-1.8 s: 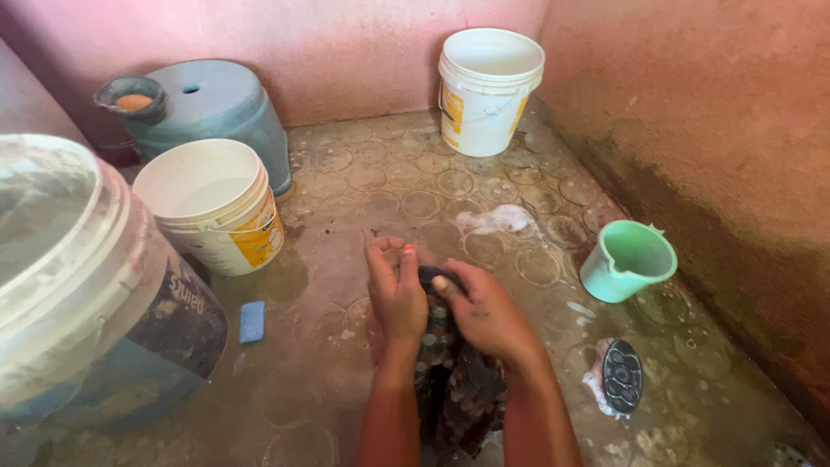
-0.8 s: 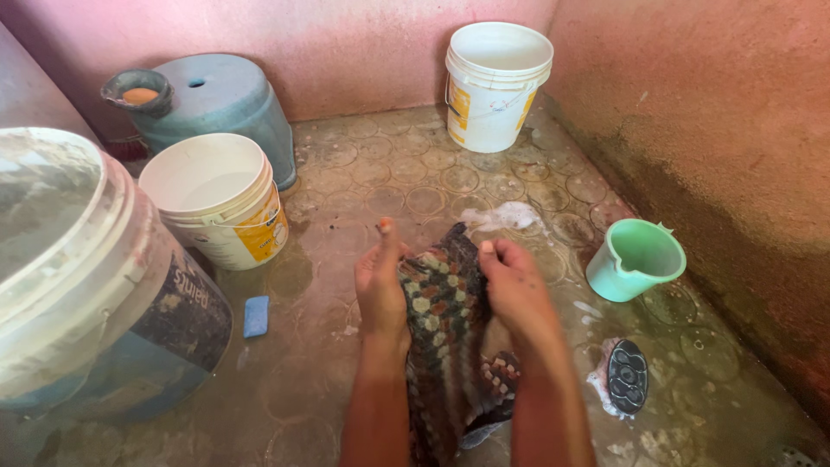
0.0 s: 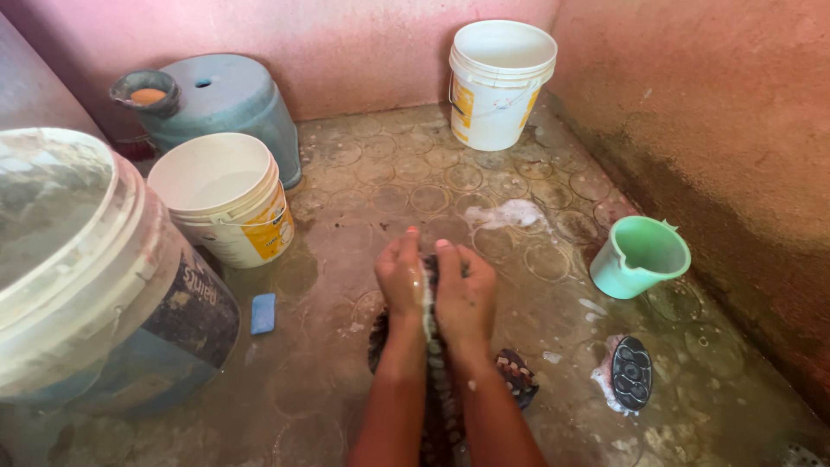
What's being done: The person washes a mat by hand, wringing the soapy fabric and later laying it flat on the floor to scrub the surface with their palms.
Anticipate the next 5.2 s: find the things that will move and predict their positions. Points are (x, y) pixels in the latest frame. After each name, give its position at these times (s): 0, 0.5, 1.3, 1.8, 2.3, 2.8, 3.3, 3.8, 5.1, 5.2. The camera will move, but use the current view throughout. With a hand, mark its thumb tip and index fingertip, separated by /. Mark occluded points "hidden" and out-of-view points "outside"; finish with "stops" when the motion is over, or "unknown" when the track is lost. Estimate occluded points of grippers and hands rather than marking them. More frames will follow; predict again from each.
dark dotted fabric mat: (438, 383) (458, 369) (497, 375) (486, 369) (504, 373) (505, 386) (515, 367) (475, 409) (465, 372) (430, 395)
left hand: (410, 228)/(420, 251) (447, 246)/(454, 267) (415, 266)/(427, 267) (478, 261)/(489, 266) (379, 249)/(390, 258) (365, 252)/(381, 263) (512, 265)/(529, 278) (337, 276)/(353, 268) (438, 252)/(455, 273) (382, 251)/(397, 261)
right hand: (447, 243)/(437, 267) (479, 243)/(467, 267) (414, 248)/(408, 277) (517, 238)/(502, 260) (401, 258)/(404, 277) (405, 278)/(398, 300) (561, 239)/(537, 269) (304, 322)/(316, 324) (489, 256)/(469, 268) (412, 269)/(404, 293)

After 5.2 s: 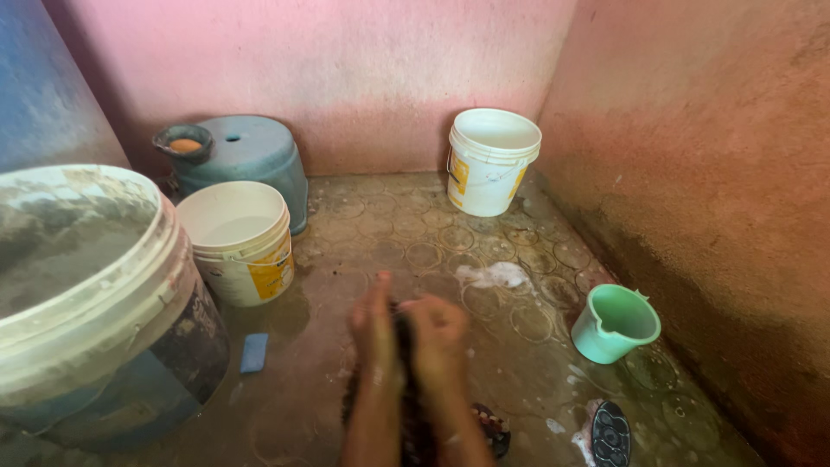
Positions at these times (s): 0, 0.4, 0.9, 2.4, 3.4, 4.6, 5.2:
dark dotted fabric mat: (412, 409) (429, 381) (429, 390) (427, 348) (440, 382) (429, 383) (432, 391)
left hand: (385, 282)/(396, 292) (408, 294)/(416, 305) (397, 287)/(404, 294) (366, 274)/(393, 289) (441, 309)/(445, 309) (420, 295)/(427, 298) (434, 306)/(439, 303)
right hand: (409, 297)/(400, 317) (466, 285)/(457, 287) (435, 284)/(416, 271) (495, 271)/(473, 280) (498, 291)/(472, 301) (455, 289)/(443, 301) (471, 296)/(461, 310)

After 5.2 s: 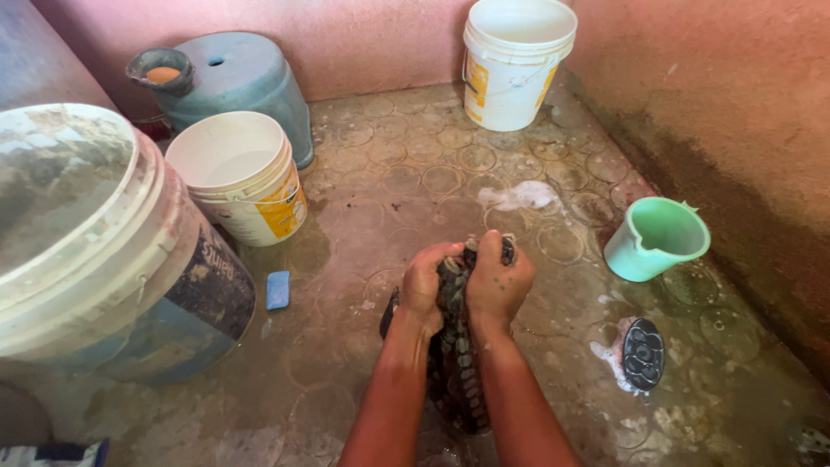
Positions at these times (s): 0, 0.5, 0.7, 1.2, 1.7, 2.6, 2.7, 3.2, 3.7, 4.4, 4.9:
dark dotted fabric mat: (454, 340) (461, 325) (473, 308) (484, 303) (456, 313) (440, 322) (459, 322) (448, 307) (480, 322) (452, 344) (474, 325)
left hand: (451, 248)/(457, 244) (462, 261)/(445, 250) (439, 300)/(420, 270) (403, 246)/(397, 250) (422, 231)/(433, 236) (415, 224)/(439, 221) (441, 230)/(466, 237) (404, 204)/(414, 238) (467, 228)/(486, 242) (389, 221)/(412, 219) (467, 252)/(484, 266)
right hand: (493, 233)/(482, 250) (533, 224)/(512, 232) (568, 212)/(548, 219) (644, 220)/(626, 216) (479, 260)/(474, 253) (480, 228)/(459, 273) (506, 226)/(476, 257) (499, 214)/(481, 256) (539, 210)/(500, 227) (434, 228)/(420, 266) (509, 207)/(476, 232)

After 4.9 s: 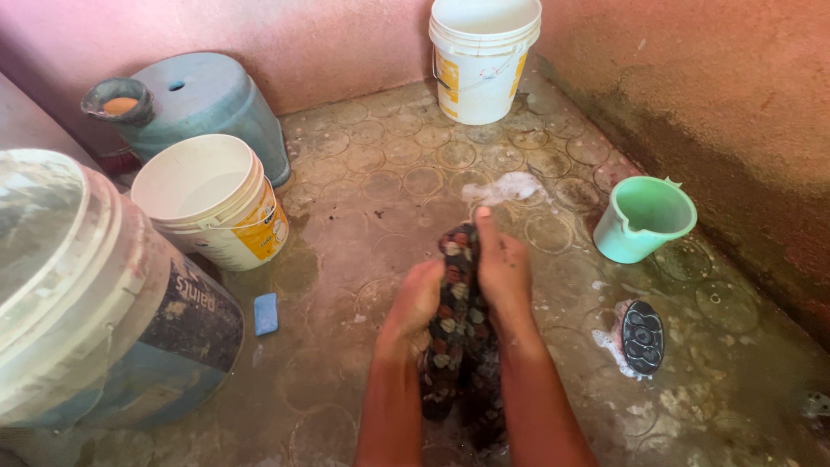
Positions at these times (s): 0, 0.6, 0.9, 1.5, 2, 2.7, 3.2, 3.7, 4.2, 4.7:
dark dotted fabric mat: (459, 335) (435, 338) (471, 339) (441, 348) (475, 323) (478, 330) (437, 336) (466, 321) (474, 325) (474, 326)
left hand: (447, 258)/(466, 270) (405, 246)/(426, 247) (462, 257)/(482, 267) (375, 235)/(398, 233) (444, 247)/(469, 250) (461, 257)/(484, 257) (358, 254)/(374, 242) (434, 248)/(459, 235) (389, 248)/(438, 237) (395, 246)/(439, 239)
right hand: (483, 208)/(453, 237) (459, 227)/(444, 260) (524, 216)/(492, 243) (441, 230)/(433, 277) (505, 212)/(476, 246) (519, 212)/(488, 237) (427, 237)/(419, 270) (493, 216)/(480, 241) (461, 291)/(462, 238) (459, 289)/(461, 238)

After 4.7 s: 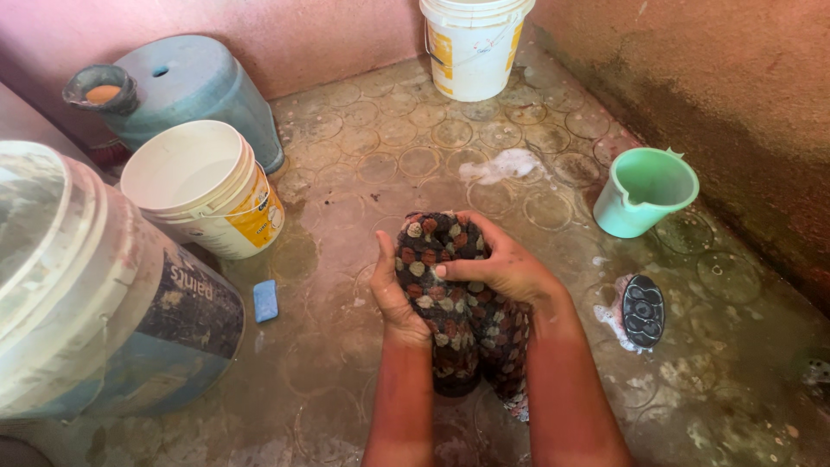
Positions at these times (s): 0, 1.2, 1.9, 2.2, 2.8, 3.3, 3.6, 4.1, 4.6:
dark dotted fabric mat: (460, 309) (456, 308) (438, 321) (453, 324) (477, 310) (437, 311) (415, 329) (443, 317) (439, 330)
left hand: (377, 230)/(422, 222) (377, 229)/(418, 221) (372, 199)/(405, 240) (381, 213)/(397, 239) (424, 257)/(432, 271) (305, 221)/(332, 208) (352, 210)/(389, 205) (410, 221)/(381, 218) (422, 217)/(406, 212)
right hand: (443, 272)/(447, 220) (448, 264)/(438, 225) (409, 214)/(416, 230) (466, 180)/(455, 215) (562, 163)/(523, 209) (417, 229)/(422, 225) (418, 200)/(417, 226) (438, 201)/(462, 173) (455, 207)/(474, 188)

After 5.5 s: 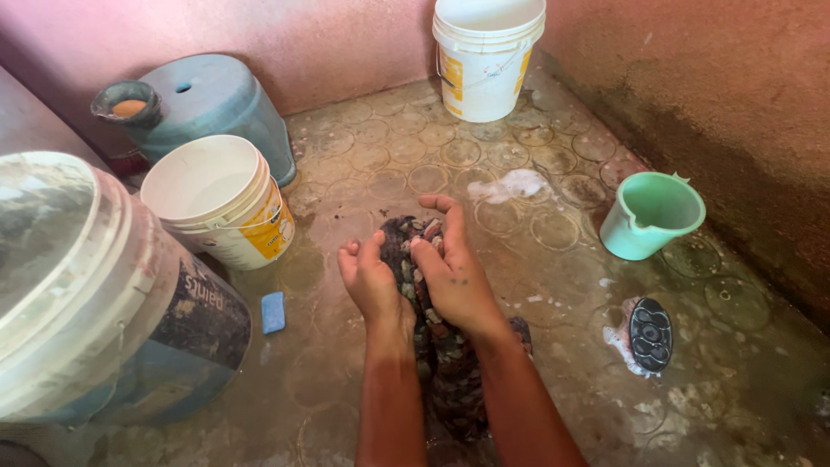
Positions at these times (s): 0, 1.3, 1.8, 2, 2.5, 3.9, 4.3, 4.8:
dark dotted fabric mat: (444, 344) (460, 350) (478, 379) (488, 378) (491, 375) (505, 364) stops
left hand: (379, 234)/(363, 237) (413, 267)/(417, 271) (429, 279)/(434, 277) (431, 275)/(439, 275) (449, 279)/(457, 276) (476, 271)/(468, 255) (486, 274)/(472, 255) (486, 263)/(477, 246)
right hand: (416, 244)/(426, 200) (482, 237)/(485, 222) (472, 308)/(467, 301) (471, 311)/(469, 302) (479, 287)/(479, 275) (487, 293)/(497, 272) (492, 289)/(500, 272) (509, 258)/(507, 254)

